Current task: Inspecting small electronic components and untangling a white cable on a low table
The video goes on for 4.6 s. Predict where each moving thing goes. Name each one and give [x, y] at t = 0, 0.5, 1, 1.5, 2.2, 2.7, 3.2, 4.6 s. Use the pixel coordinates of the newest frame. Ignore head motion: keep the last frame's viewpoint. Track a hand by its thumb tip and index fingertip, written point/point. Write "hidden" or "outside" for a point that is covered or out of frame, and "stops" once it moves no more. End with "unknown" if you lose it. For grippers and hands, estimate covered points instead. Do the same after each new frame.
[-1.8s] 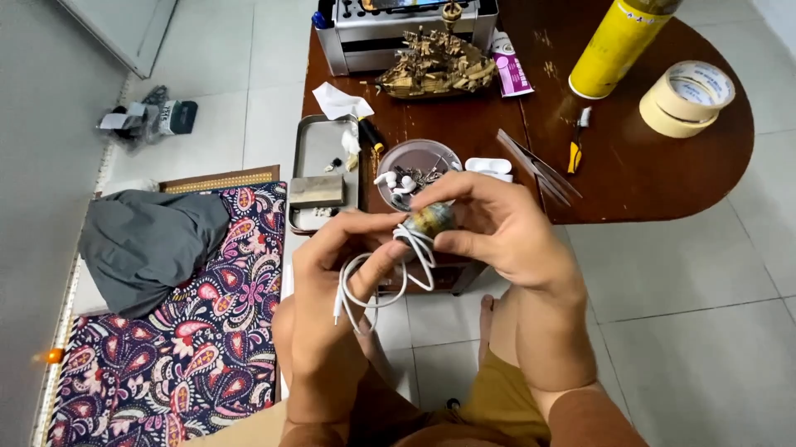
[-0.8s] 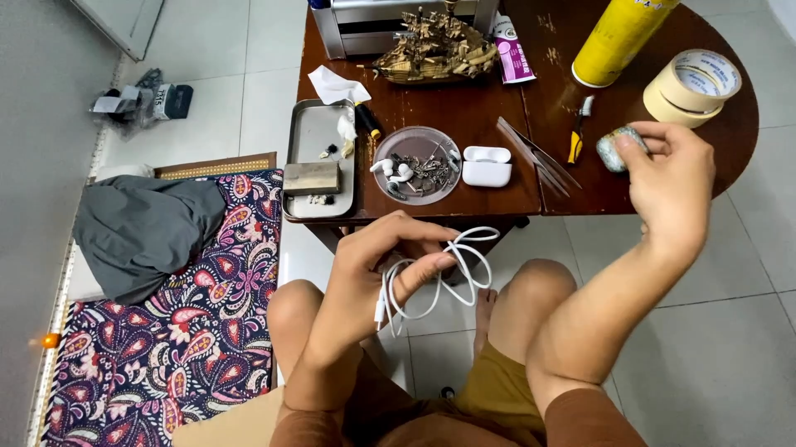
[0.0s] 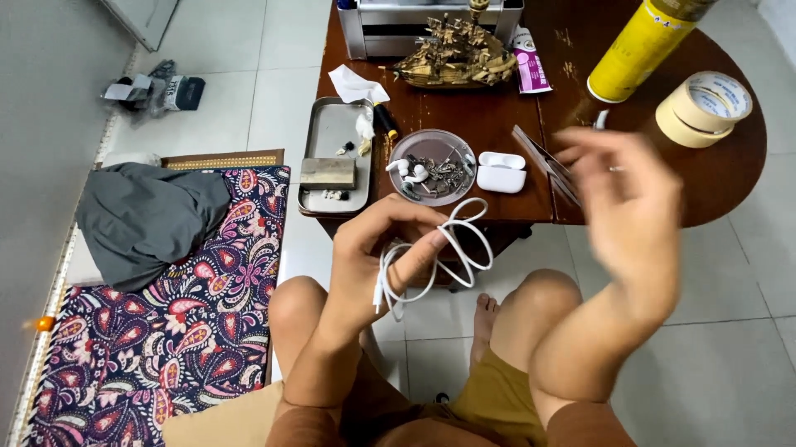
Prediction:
white charging cable: [438, 251] [487, 237] [525, 271] [449, 360] [458, 380] [501, 398] [479, 404] outside
left hand: [442, 240]/[442, 224] [440, 246]/[448, 227] [393, 314]/[409, 305] [416, 400]/[432, 302] [367, 408]/[357, 433] [311, 419]/[295, 445] [448, 405]/[446, 336] [406, 410]/[401, 423]
right hand: [585, 167]/[569, 134] [617, 162]/[594, 175] outside [446, 358]/[441, 353] [551, 369]/[542, 369] [740, 380]/[732, 392] [540, 399]/[539, 398] outside

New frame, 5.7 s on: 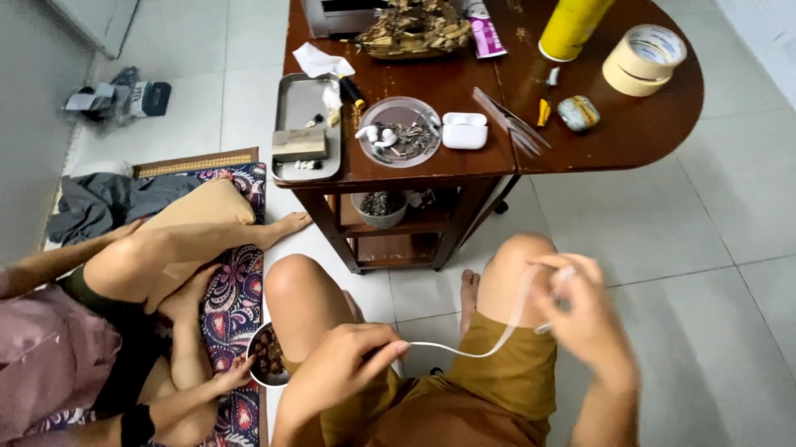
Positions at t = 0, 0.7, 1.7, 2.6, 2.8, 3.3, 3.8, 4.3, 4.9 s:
white charging cable: [485, 351] [481, 308] [414, 304] [461, 221] [444, 199] [399, 210] [420, 213] [441, 209] [465, 189]
left hand: [402, 347]/[396, 356] [401, 342]/[398, 350] [354, 282]/[357, 265] [441, 163]/[439, 133] [427, 156]/[419, 129] [416, 159]/[417, 144] [426, 167]/[424, 152] [407, 157]/[410, 143] [459, 196]/[463, 201]
right hand: [535, 294]/[532, 266] [530, 299]/[556, 308] [443, 299]/[470, 309] [456, 159]/[452, 146] [439, 149]/[445, 160] [423, 173]/[436, 181] [426, 183]/[405, 166] [436, 157]/[411, 162] [485, 106]/[499, 93]

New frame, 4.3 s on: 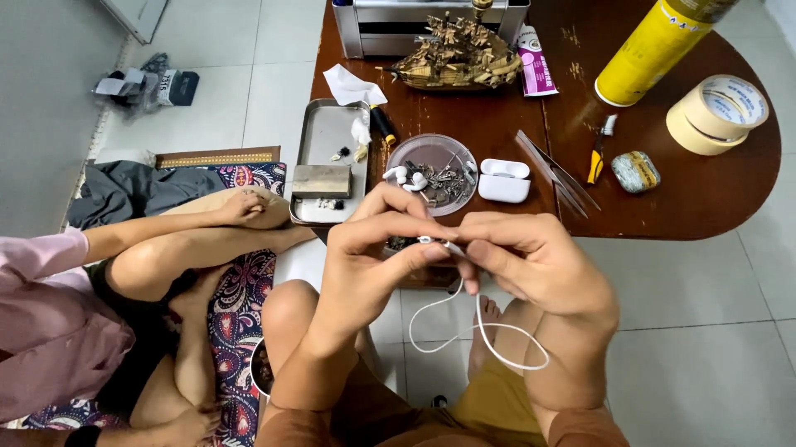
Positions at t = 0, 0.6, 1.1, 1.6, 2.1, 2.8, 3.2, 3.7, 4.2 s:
white charging cable: [473, 313] [502, 288] [515, 231] [504, 295] [504, 281] [559, 276] [541, 271] [512, 331] [555, 296]
left hand: [440, 250]/[445, 235] [494, 298]/[497, 299] [473, 244]/[494, 257] [480, 276]/[464, 255] [506, 292]/[481, 271] [314, 314]/[300, 315] [334, 267]/[310, 269] [510, 306]/[517, 282] [493, 318]/[474, 311]
right hand: [473, 249]/[444, 248] [533, 195]/[551, 182] [539, 182]/[548, 167] [517, 301]/[502, 298] [511, 249]/[498, 252] [751, 165]/[716, 123] [751, 195]/[703, 149] [636, 216]/[580, 207] outside/[777, 175]

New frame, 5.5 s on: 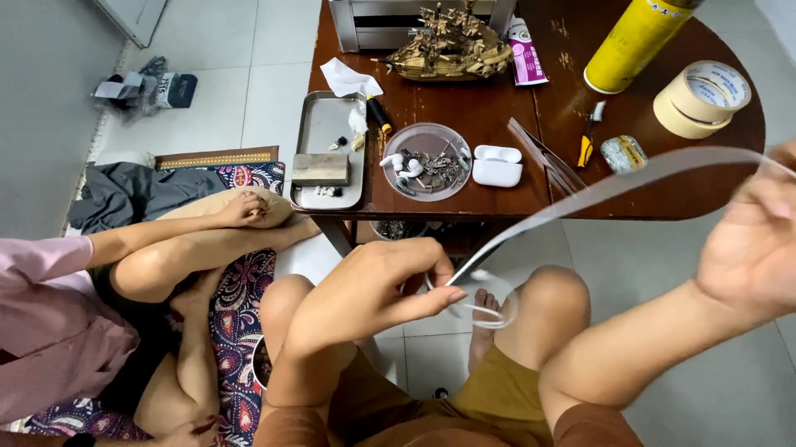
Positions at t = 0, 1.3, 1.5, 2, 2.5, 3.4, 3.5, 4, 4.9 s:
white charging cable: [516, 248] [469, 257] [472, 265] [483, 251] [465, 257] [459, 266] [467, 260] [482, 277] [475, 270]
left hand: [455, 296]/[438, 292] [475, 289]/[460, 276] [479, 295]/[465, 246] [459, 271]/[463, 258] [462, 284]/[446, 264] [353, 281]/[375, 260] [350, 283]/[371, 262] [410, 275]/[422, 254] [441, 292]/[441, 261]
right hand: [763, 188]/outside [478, 284]/[473, 244] [485, 273]/[487, 258] [503, 241]/[509, 232] [505, 250]/[510, 247] [589, 242]/[597, 236] [615, 239]/[625, 234] [526, 274]/[516, 224] [479, 267]/[473, 253]

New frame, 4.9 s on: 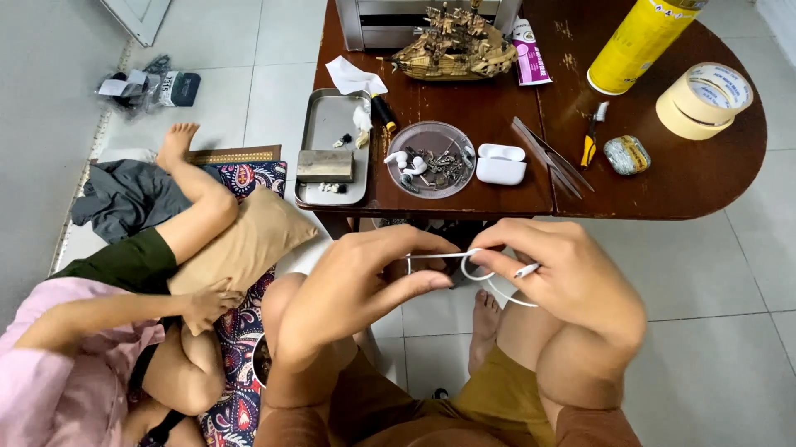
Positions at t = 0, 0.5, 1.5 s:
white charging cable: [479, 264] [481, 265] [499, 253]
left hand: [445, 285]/[446, 255] [438, 257]/[436, 249] [437, 233]/[436, 214]
right hand: [482, 262]/[477, 248] [480, 259]/[478, 247] [508, 247]/[506, 236]

